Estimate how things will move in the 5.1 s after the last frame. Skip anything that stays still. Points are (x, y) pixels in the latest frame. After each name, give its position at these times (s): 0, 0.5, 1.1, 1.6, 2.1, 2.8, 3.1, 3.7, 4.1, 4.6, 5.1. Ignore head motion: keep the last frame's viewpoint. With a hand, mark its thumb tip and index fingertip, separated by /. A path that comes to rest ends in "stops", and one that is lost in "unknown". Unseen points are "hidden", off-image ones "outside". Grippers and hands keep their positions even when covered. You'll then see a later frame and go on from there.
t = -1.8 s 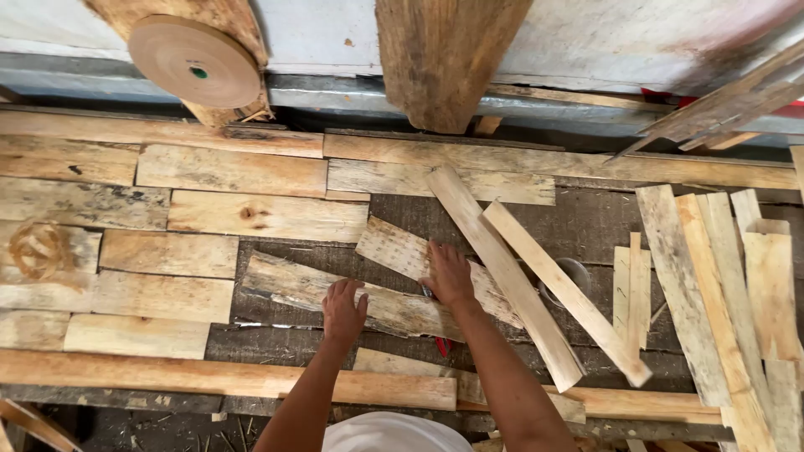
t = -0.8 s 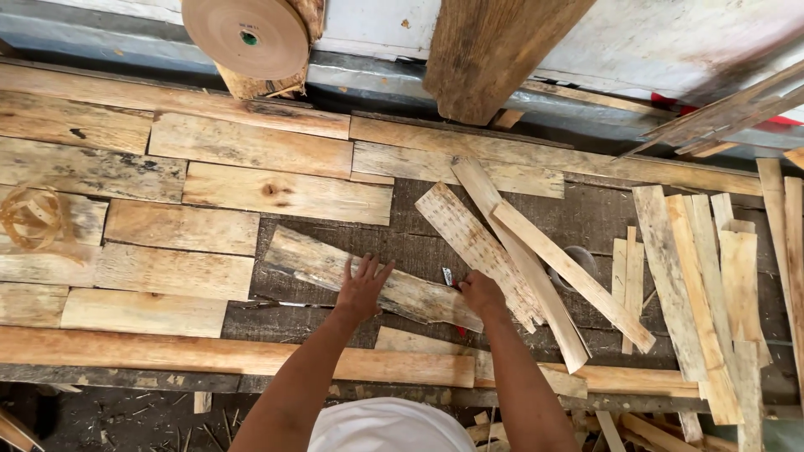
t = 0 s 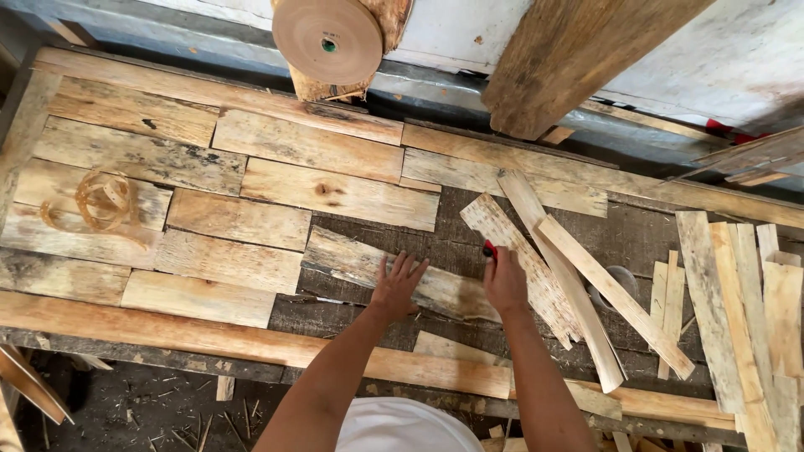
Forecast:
gray-stained veneer strip: (387, 272) (388, 259) (389, 253) (390, 249) (390, 249) (391, 248) (388, 245) (392, 243) (392, 245) (399, 250) (393, 247)
red utility knife: (491, 252) (443, 270) (446, 262) (446, 253) (447, 252) (447, 255) (460, 248) (470, 254) (481, 260) (516, 278) (506, 275)
left hand: (417, 310)/(425, 259) (389, 295)/(392, 247) (390, 277)/(394, 241) (389, 269)/(393, 235) (388, 267)/(393, 236) (388, 266)/(391, 237) (353, 246)/(354, 230) (388, 262)/(394, 245) (390, 264)/(396, 248) (416, 271)/(415, 252) (454, 281)/(462, 255)
right hand: (487, 259)/(493, 253) (434, 302)/(447, 253) (444, 293)/(453, 249) (442, 286)/(452, 239) (443, 283)/(452, 237) (441, 283)/(451, 236) (446, 266)/(464, 237) (465, 262)/(470, 262) (471, 267)/(481, 268) (504, 289)/(515, 280) (492, 291)/(506, 270)

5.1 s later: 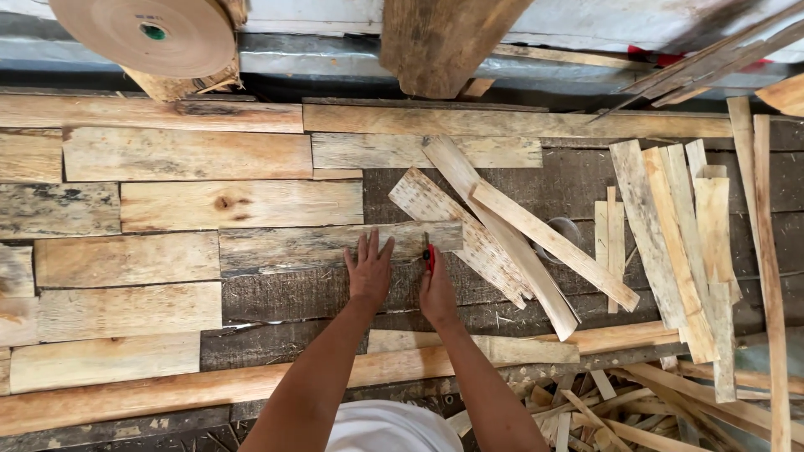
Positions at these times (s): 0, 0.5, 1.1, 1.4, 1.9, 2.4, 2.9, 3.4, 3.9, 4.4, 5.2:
red utility knife: (430, 257) (409, 248) (408, 253) (412, 290) (409, 245) (405, 243) (414, 288) (410, 241) stops
right hand: (427, 270)/(436, 245) (406, 266)/(418, 236) (402, 278)/(419, 244) (408, 317)/(421, 282) (411, 270)/(421, 235) (406, 262)/(413, 229) (410, 314)/(421, 279) (409, 262)/(419, 229) stops

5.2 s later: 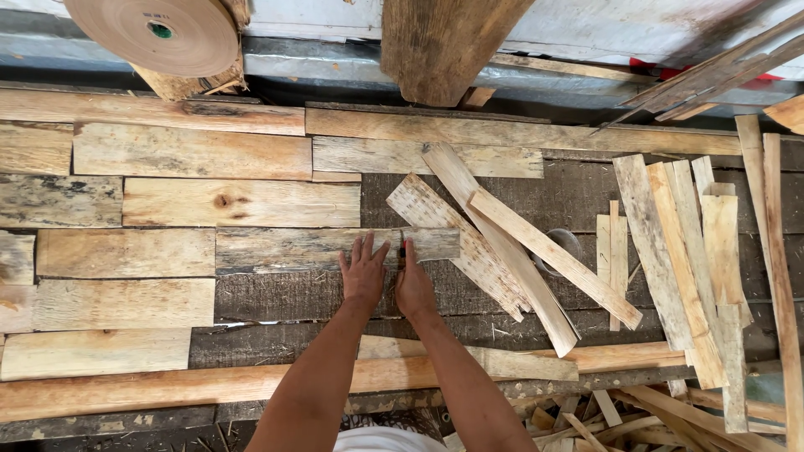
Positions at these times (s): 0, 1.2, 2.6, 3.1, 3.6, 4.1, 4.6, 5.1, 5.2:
red utility knife: (403, 251) (403, 262) (405, 252) (405, 252) (404, 251) (403, 261) (412, 280) (405, 252) (404, 252)
right hand: (402, 270)/(413, 238) (403, 286)/(413, 251) (404, 272)/(415, 238) (403, 274)/(414, 241) (403, 273)/(414, 239) (404, 288)/(413, 251) (411, 300)/(422, 267) (404, 271)/(414, 237) (404, 271)/(414, 237)

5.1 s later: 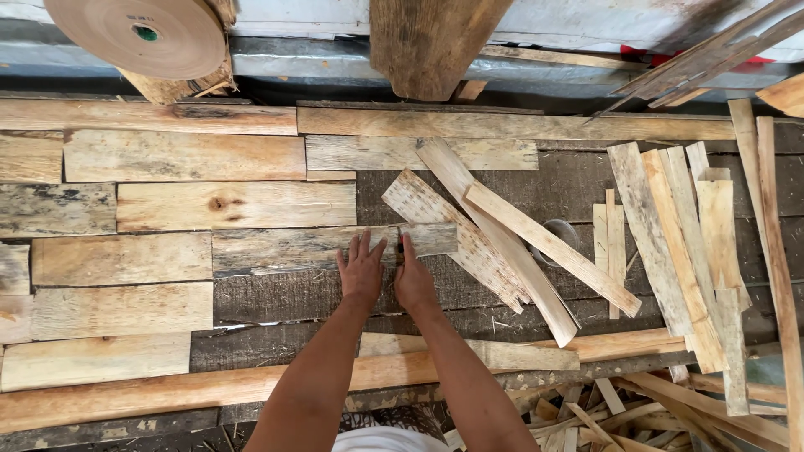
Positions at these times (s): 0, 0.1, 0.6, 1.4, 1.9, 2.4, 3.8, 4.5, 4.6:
red utility knife: (401, 247) (400, 247) (401, 247) (404, 255) (402, 248) (400, 247) (414, 312) stops
short veneer offcut: hidden hidden hidden hidden hidden hidden (425, 238) (445, 252) (445, 260)
left hand: (382, 265)/(383, 238) (382, 265)/(383, 238) (383, 265)/(384, 239) (381, 266)/(384, 239) (381, 267)/(384, 240) (380, 267)/(384, 240) (380, 264)/(382, 237) (369, 259)/(375, 239) (370, 250)/(369, 236)
right hand: (401, 266)/(410, 232) (400, 265)/(409, 232) (401, 266)/(409, 233) (405, 276)/(414, 242) (401, 267)/(410, 232) (399, 267)/(409, 233) (445, 239)/(465, 219) (478, 255)/(475, 248) (476, 264)/(474, 256)

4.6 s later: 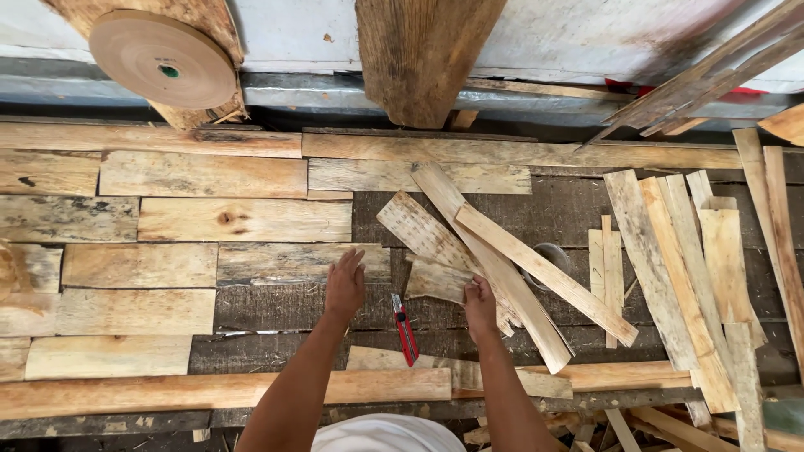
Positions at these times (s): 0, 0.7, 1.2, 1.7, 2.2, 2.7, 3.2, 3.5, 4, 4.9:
red utility knife: (403, 331) (403, 331) (403, 331) (397, 320) (364, 260) (357, 249) (356, 255) (354, 257) (358, 300) (364, 318)
short veneer offcut: (438, 280) (393, 367) outside hidden hidden hidden hidden hidden hidden hidden
left hand: (363, 266)/(363, 253) (374, 351)/(375, 350) (302, 357)/(303, 354) (262, 313)/(266, 292) (262, 291)/(271, 272) (252, 281)/(264, 263) (273, 295)/(262, 268) (280, 312)/(270, 286) (293, 340)/(276, 309) (307, 340)/(294, 307)
right hand: (467, 284)/(467, 276) (402, 352)/(397, 339) (397, 385)/(399, 384) (390, 328)/(404, 311) (353, 263)/(363, 253) (351, 254)/(358, 250) (351, 259)/(359, 252) (346, 260)/(356, 249) (348, 303)/(357, 289) (369, 330)/(373, 301)

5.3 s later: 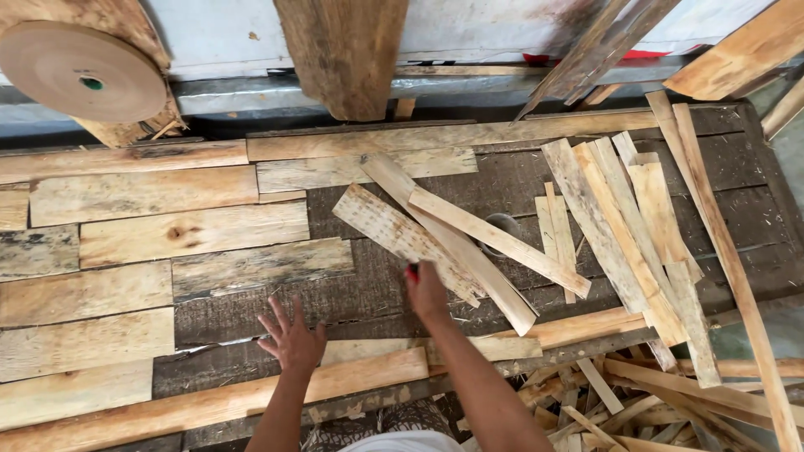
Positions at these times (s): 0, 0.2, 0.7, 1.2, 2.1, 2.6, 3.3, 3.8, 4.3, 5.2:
long wide pale veneer strip: (452, 241) (450, 240) (453, 239) (449, 235) (400, 236) (351, 268) (349, 301) (355, 287) (359, 281) (358, 280)
red utility knife: (412, 274) (460, 249) (469, 239) (472, 228) (418, 278) (371, 294) (353, 279) (371, 264) (365, 263) (307, 310)
left hand: (323, 323)/(294, 295) (354, 315)/(328, 286) (388, 300)/(381, 291) (399, 294)/(391, 287) (337, 302)/(332, 293) (282, 320)/(279, 321) (249, 297)/(247, 297) (267, 296)/(270, 308) (271, 312)/(289, 322) (277, 341)/(282, 309)
right hand: (408, 274)/(416, 268) (451, 255)/(464, 242) (450, 251)/(473, 232) (460, 234)/(468, 236) (401, 261)/(403, 259) (357, 282)/(359, 276) (343, 290)/(345, 284) (367, 277)/(367, 270) (366, 269)/(361, 257) (305, 321)/(309, 307)

